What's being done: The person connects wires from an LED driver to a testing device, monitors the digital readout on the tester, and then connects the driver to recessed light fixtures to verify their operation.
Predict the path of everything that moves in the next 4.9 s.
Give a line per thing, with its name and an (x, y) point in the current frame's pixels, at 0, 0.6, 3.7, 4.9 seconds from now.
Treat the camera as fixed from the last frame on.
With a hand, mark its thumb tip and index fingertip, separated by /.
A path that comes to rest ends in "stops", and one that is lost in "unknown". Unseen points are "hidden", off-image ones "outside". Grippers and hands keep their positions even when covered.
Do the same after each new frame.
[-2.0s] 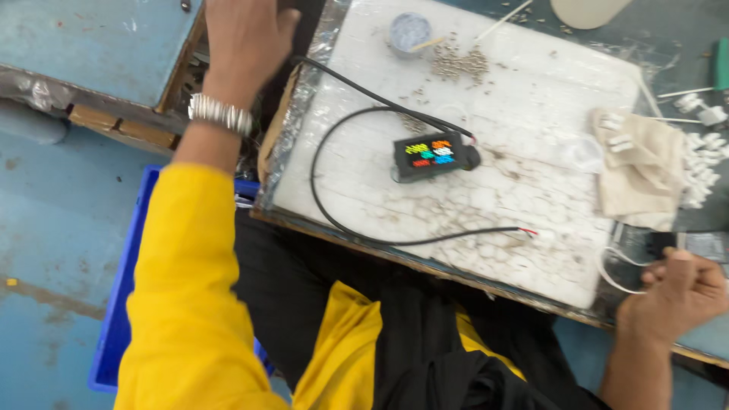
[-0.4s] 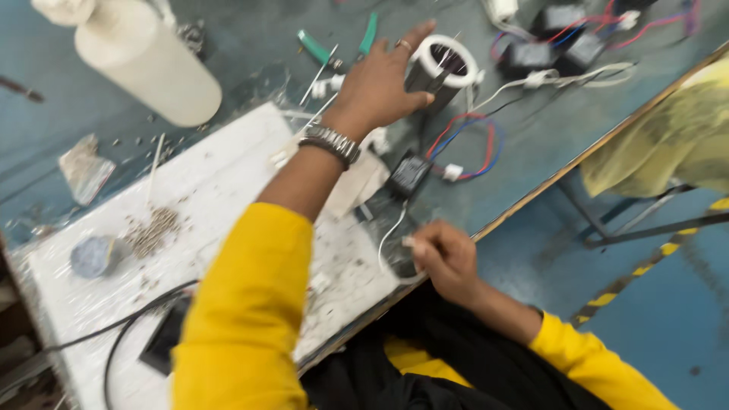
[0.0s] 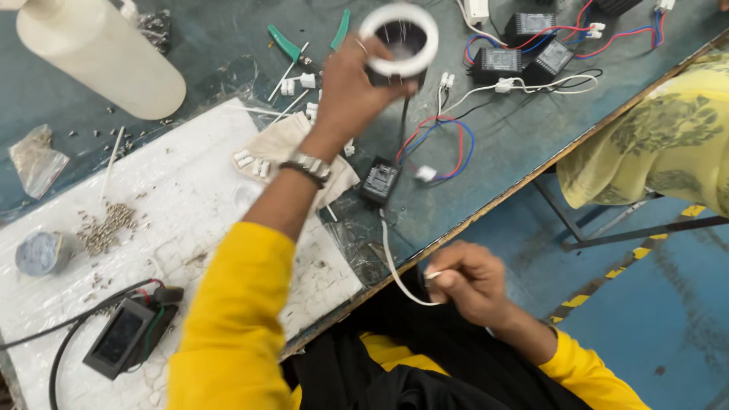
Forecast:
black LED driver with wires: (379, 181) (452, 192) hidden hidden
left hand: (413, 87)/(386, 61) (212, 364)/(161, 339) (182, 392)/(158, 347) (331, 90)/(335, 77)
right hand: (445, 270)/(437, 267) (290, 107)/(299, 94) unknown

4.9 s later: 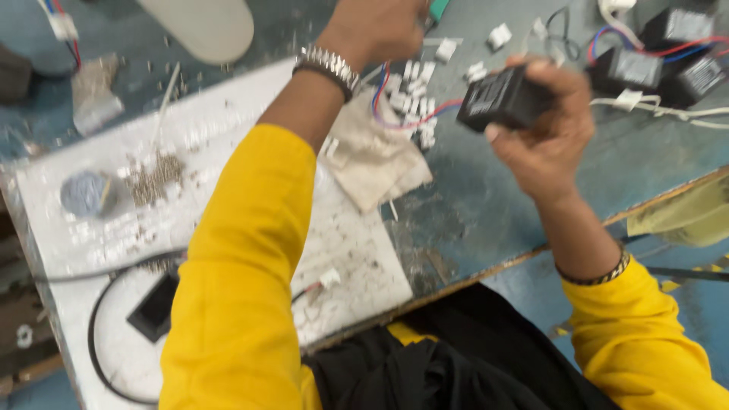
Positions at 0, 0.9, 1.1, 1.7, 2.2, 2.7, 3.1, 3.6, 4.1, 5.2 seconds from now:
black LED driver with wires: (506, 99) (484, 66) (485, 67) (521, 95) (436, 234) (453, 204) (439, 209) (424, 220) (428, 241) (446, 203)
black downlight with white rim: hidden outside outside outside (518, 103) (527, 122) stops
left hand: (408, 43)/(416, 26) outside outside outside (485, 134)/(489, 116) (452, 186)/(447, 141) (378, 133)/(401, 135) (239, 212)/(260, 253) (376, 347)/(335, 333) (320, 252)/(339, 210)
right hand: (486, 131)/(534, 73) (469, 106)/(518, 35) (465, 114)/(515, 44) (491, 123)/(562, 87) (425, 252)/(415, 256) (423, 230)/(403, 224) (431, 234)/(409, 230) (428, 236)/(405, 201) (425, 243)/(421, 181) (442, 212)/(437, 177)

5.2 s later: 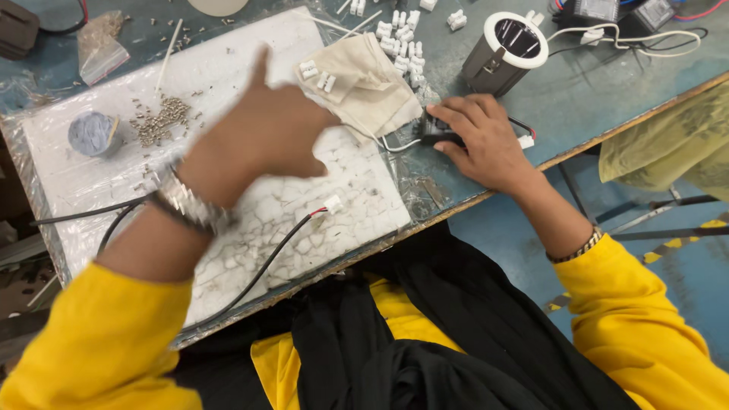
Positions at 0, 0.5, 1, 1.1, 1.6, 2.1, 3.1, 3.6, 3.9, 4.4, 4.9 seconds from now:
black LED driver with wires: (444, 128) (482, 110) (473, 120) (464, 124) (467, 123) (478, 107) (458, 115) (473, 99) (438, 112) (455, 110) (455, 110)
black tester cable with white connector: (199, 323) (199, 323) (199, 323) (199, 323) (199, 323) (199, 323) (199, 323) (199, 323) (199, 323) (199, 323) (168, 360)
left hand: (328, 173)/(345, 137) (453, 119)/(448, 138) (415, 156)/(406, 160) (406, 157)/(392, 161) (402, 162)/(400, 159) (309, 194)/(303, 190) (261, 190)/(261, 191) unknown
right hand: (439, 147)/(434, 108) (470, 132)/(486, 99) (466, 143)/(471, 114) (463, 148)/(464, 120) (462, 147)/(463, 118) (471, 128)/(471, 96) (467, 131)/(451, 106) (485, 121)/(478, 99) (440, 143)/(428, 120) (324, 201)/(317, 198) (340, 178)/(336, 174)

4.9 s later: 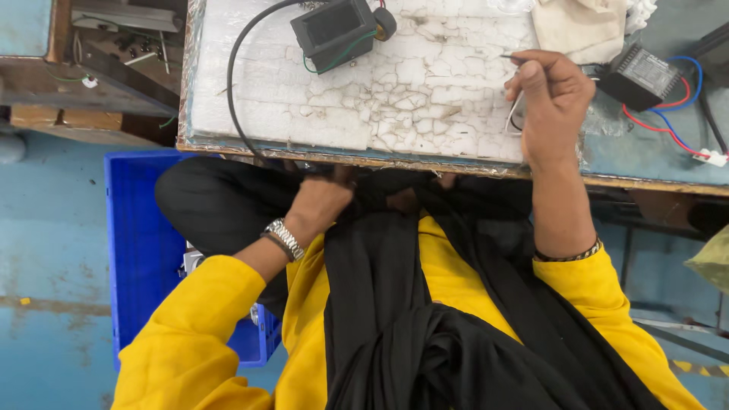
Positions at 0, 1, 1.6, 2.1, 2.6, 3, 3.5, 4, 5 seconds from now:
black tester cable with white connector: (251, 148) (224, 95) (278, 56) (279, 62) (282, 66) (283, 58) (278, 53) stops
left hand: (343, 194)/(347, 191) (371, 87)/(368, 79) (393, 95)/(402, 63) (470, 91)/(478, 60) (491, 61)/(492, 58) (495, 56)/(498, 48) (497, 56)/(495, 48) (487, 49)/(488, 41) (483, 43)/(482, 39)
right hand: (524, 62)/(513, 60) (636, 41)/(628, 28) (611, 54)/(600, 45) (610, 14)/outside (521, 79)/(533, 31) (511, 76)/(525, 36) (511, 64)/(527, 35) (507, 67)/(511, 35) (524, 45)/(528, 16)

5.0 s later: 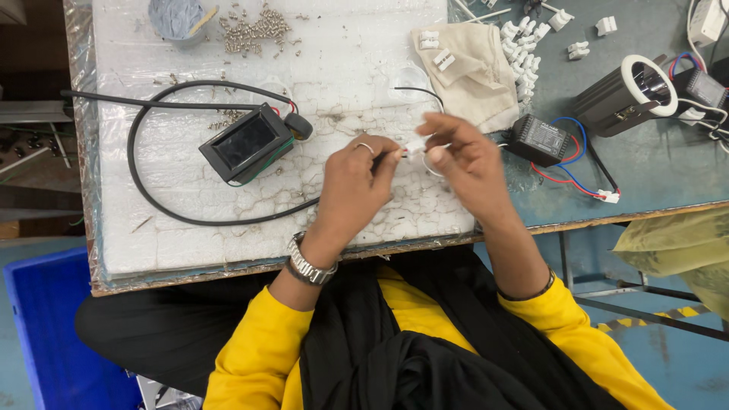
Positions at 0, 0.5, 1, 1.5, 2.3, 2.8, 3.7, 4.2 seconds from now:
black LED driver with wires: (538, 140) (538, 140) (538, 140) (529, 135) (566, 135) (549, 138) (538, 141) (538, 141)
left hand: (395, 153)/(393, 149) (378, 166)/(382, 144) (408, 174)/(412, 149) (484, 169)/(474, 165) (494, 121)/(467, 130) (417, 128)/(404, 130) (404, 151)/(388, 159) (413, 168)/(406, 167)
right hand: (432, 152)/(430, 124) (471, 116)/(474, 96) (460, 102)/(471, 66) (535, 128)/(534, 109) (534, 146)/(579, 110) (521, 151)/(551, 110) (416, 162)/(414, 129) (428, 171)/(429, 159)

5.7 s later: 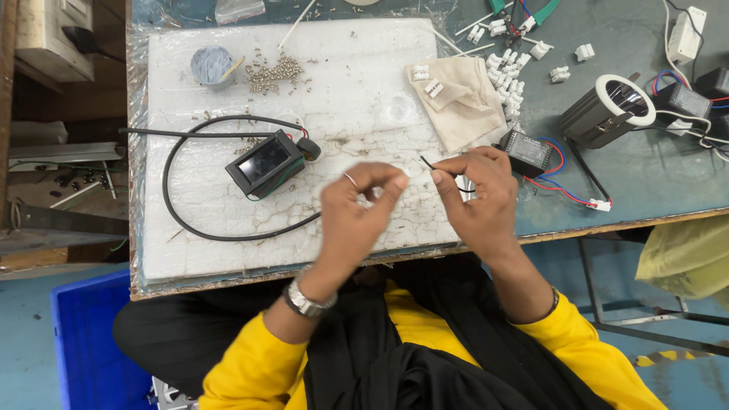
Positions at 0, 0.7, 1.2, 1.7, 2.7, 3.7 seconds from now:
left hand: (403, 178)/(397, 173) (440, 193)/(428, 192) (420, 193)/(412, 198) (375, 218)/(371, 218) (413, 199)/(416, 191) (402, 195)/(396, 186)
right hand: (431, 174)/(440, 171) (447, 206)/(434, 194) (443, 203)/(433, 204) (434, 214)/(430, 208) (433, 197)/(428, 199) (433, 207)/(428, 211)

